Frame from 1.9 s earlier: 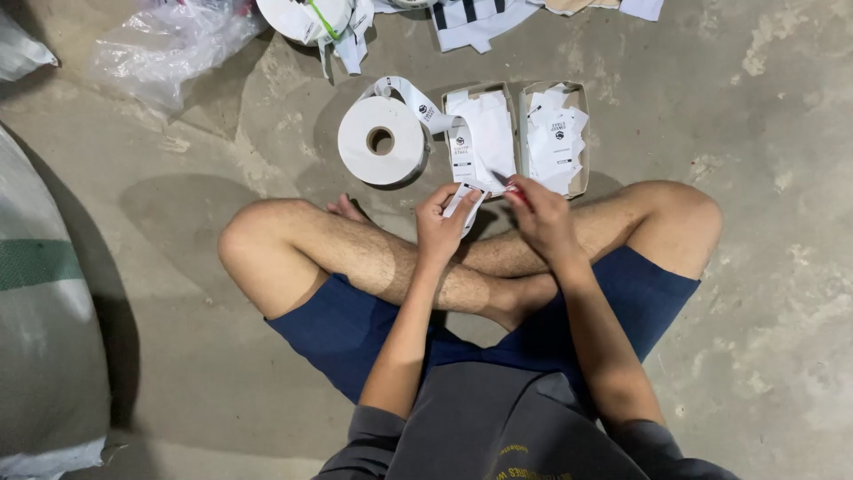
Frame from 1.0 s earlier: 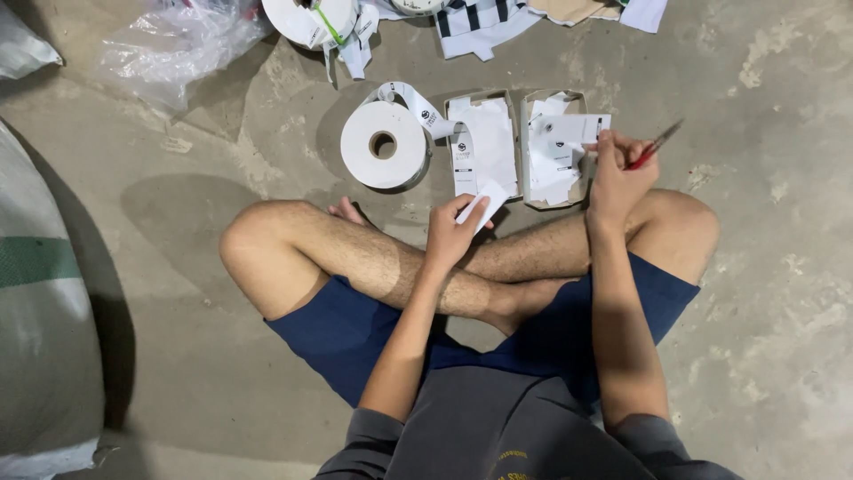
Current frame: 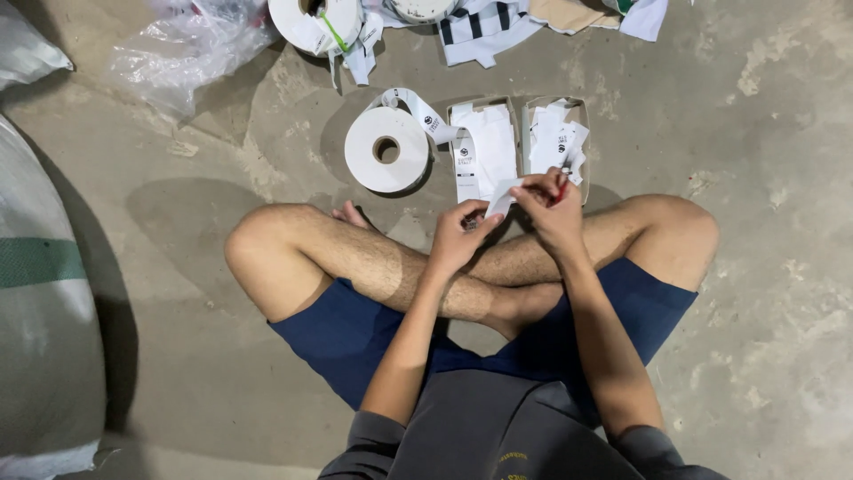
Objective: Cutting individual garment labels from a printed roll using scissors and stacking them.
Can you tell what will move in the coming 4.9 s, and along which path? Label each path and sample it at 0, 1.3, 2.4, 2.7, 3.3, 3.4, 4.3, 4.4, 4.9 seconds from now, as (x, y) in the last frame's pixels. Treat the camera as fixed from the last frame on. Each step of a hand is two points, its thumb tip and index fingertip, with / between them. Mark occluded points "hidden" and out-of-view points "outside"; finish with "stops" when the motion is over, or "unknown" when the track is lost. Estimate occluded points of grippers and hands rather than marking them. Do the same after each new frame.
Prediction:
red-handled thread snips: (562, 184) (559, 186) (535, 201) (498, 197) (495, 198) (495, 197) (494, 196) (497, 196) (535, 187)
printed label strip of the white roll: (477, 195) (480, 191) (470, 190) (462, 186) (461, 187) (462, 187) (463, 188) (463, 189) (469, 196)
left hand: (503, 219)/(496, 206) (487, 203)/(490, 199) (468, 196)/(474, 192) (449, 188)/(455, 186) (451, 186)/(456, 183) (456, 186)/(460, 183) (460, 191)/(465, 188) (461, 189)/(465, 187) (486, 210)/(492, 201)
right hand: (511, 192)/(543, 199) (502, 200)/(544, 198) (512, 194)/(526, 206) (498, 206)/(497, 190) (494, 209)/(492, 188) (494, 209)/(491, 188) (495, 210)/(498, 191) (496, 207)/(499, 189) (499, 197)/(521, 199)

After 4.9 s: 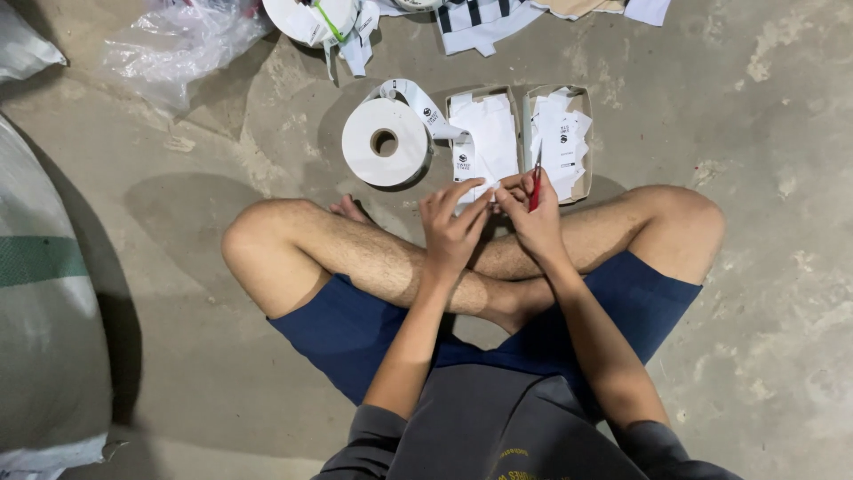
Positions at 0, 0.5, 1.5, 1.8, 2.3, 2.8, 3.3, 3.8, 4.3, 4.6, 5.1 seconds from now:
red-handled thread snips: (537, 179) (538, 189) (495, 197) (496, 193) (493, 193) (494, 192) (539, 176) (564, 167) (620, 149) (562, 148) (565, 144)
white garment label: hidden hidden hidden hidden hidden hidden hidden (497, 189) (569, 129) stops
left hand: (487, 203)/(493, 194) (496, 203)/(499, 188) (447, 178)/(446, 174) (451, 181)/(449, 175) (451, 181)/(449, 177) (458, 183)/(454, 179) (472, 186)/(473, 184) (480, 189)/(481, 184) (489, 198)/(490, 197) (475, 194)/(477, 193) (470, 187)/(473, 183)
right hand: (500, 190)/(523, 191) (498, 204)/(528, 198) (495, 206)/(497, 191) (493, 205)/(500, 187) (494, 205)/(497, 190) (493, 205)/(498, 192) (510, 183)/(526, 188) (516, 179)/(549, 185) (574, 145)/(599, 161) (554, 160)/(563, 167) (552, 169)/(566, 161)

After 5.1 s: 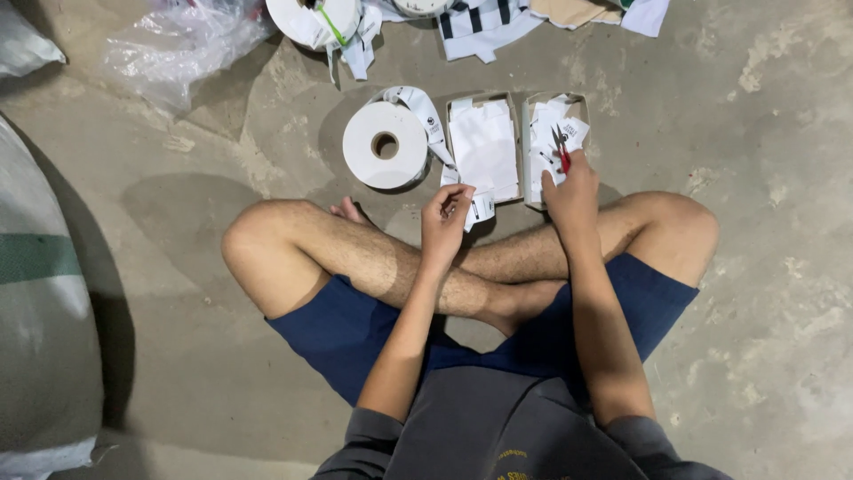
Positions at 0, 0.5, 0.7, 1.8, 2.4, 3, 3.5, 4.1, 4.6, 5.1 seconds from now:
red-handled thread snips: (561, 149) (572, 143) (587, 151) (571, 165) (518, 194) (528, 195) (538, 192) (537, 193) (500, 196) (498, 196)
left hand: (468, 190)/(471, 187) (455, 187)/(455, 183) (455, 187)/(454, 184) (463, 188)/(473, 218) (475, 185)/(475, 186) (482, 198)/(477, 186) (485, 199)/(483, 189) (482, 199)/(480, 191) (448, 183)/(451, 180) (456, 185)/(457, 181)
right hand: (549, 174)/(562, 166) (568, 156)/(570, 162) (573, 150)/(579, 161) (524, 179)/(558, 192) (484, 221)/(521, 217) (491, 200)/(528, 216) (496, 197)/(534, 214) (494, 197)/(531, 213) (493, 206)/(495, 188) (492, 208)/(493, 188)

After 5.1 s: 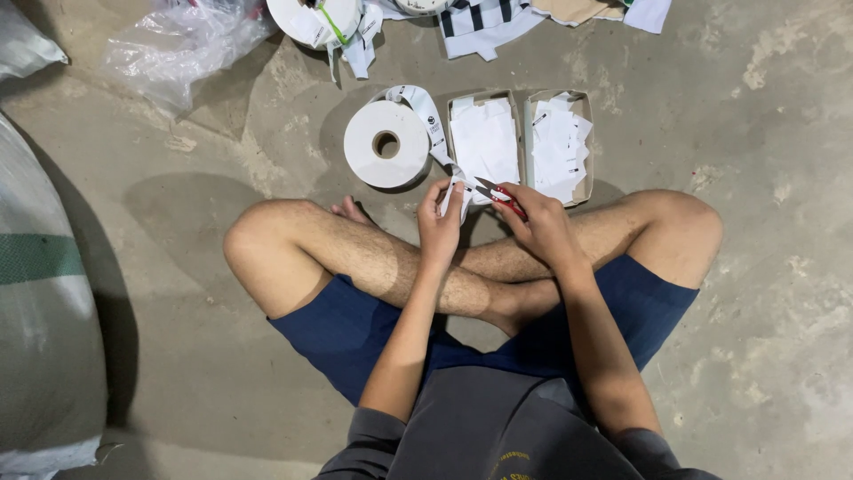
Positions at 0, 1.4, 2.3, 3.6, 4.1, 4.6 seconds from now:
red-handled thread snips: (501, 195) (536, 183) (500, 196) (496, 193) (546, 178) (608, 152)
white garment label: hidden hidden hidden hidden (494, 193) (550, 146)
left hand: (459, 184)/(461, 179) (493, 206)/(495, 203) (447, 184)/(448, 180) (455, 187)/(455, 182) (472, 189)/(475, 188) (474, 191)/(474, 188)
right hand: (495, 207)/(496, 186) (501, 193)/(527, 195) (495, 208)/(501, 196) (490, 202)/(496, 194) (509, 191)/(531, 191) (569, 156)/(593, 171)

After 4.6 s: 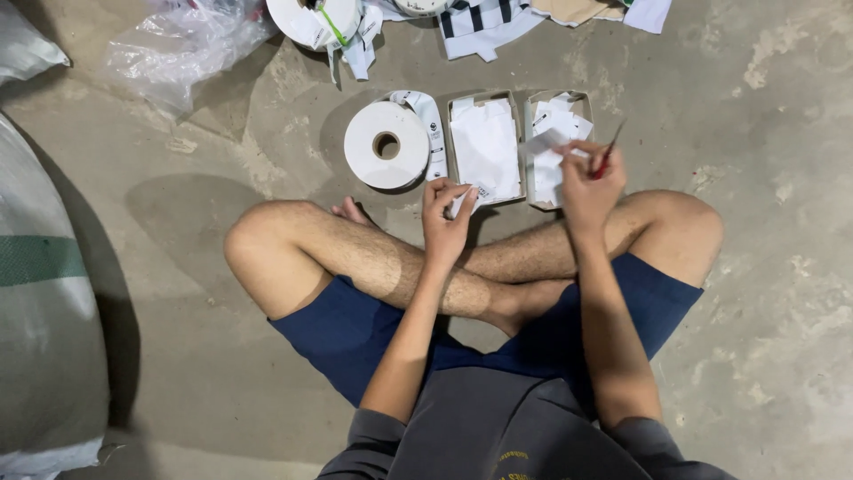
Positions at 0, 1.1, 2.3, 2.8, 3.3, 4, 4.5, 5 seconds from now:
red-handled thread snips: (606, 152) (557, 142) (546, 195) (611, 160) (613, 159) (541, 192) (543, 190) (550, 187)
printed label strip of the white roll: (449, 185) (456, 182) (463, 196) (477, 198) (479, 202) (470, 192) (470, 187) (473, 186)
left hand: (473, 191)/(473, 188) (486, 197)/(485, 192) (492, 206)/(488, 202) (500, 218)/(495, 214) (496, 211)/(493, 206) (489, 200)/(485, 193) stops
right hand: (568, 156)/(591, 170) (549, 168)/(564, 157) (501, 206)/(539, 208) (561, 158)/(589, 175) (565, 154)/(590, 175) (497, 197)/(536, 211) stops

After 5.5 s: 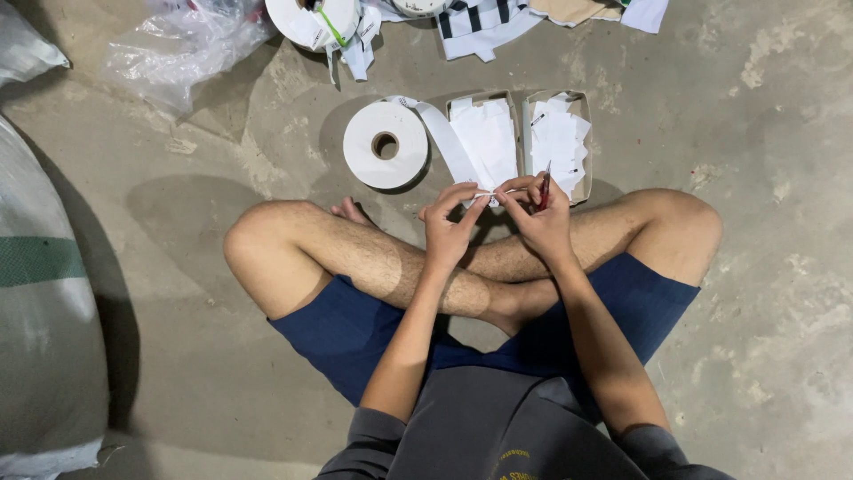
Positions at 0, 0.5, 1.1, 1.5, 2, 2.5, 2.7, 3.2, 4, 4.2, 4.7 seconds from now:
red-handled thread snips: (545, 188) (545, 190) (492, 197) (492, 197) (494, 196) (535, 179) (546, 182) (532, 190) (525, 188) (508, 193) (501, 197)
printed label strip of the white roll: (471, 183) (467, 184) (450, 182) (450, 183) (452, 185) (450, 183) (446, 179) (466, 190) (453, 186) stops
left hand: (487, 197)/(487, 193) (488, 195)/(490, 190) (445, 183)/(447, 178) (445, 182)/(446, 177) (458, 184)/(458, 179) (454, 184)/(456, 179) (468, 186)/(472, 186) (510, 213)/(505, 188) (469, 192)/(469, 188) (450, 182)/(449, 178) (460, 184)/(457, 177)
right hand: (499, 194)/(535, 204) (498, 196)/(534, 206) (492, 208)/(492, 187) (489, 208)/(493, 188) (490, 209)/(492, 187) (521, 187)/(528, 170) (542, 179)/(526, 185) (506, 190)/(506, 191) (520, 192)/(513, 188) (504, 203)/(503, 183) (496, 208)/(497, 185)

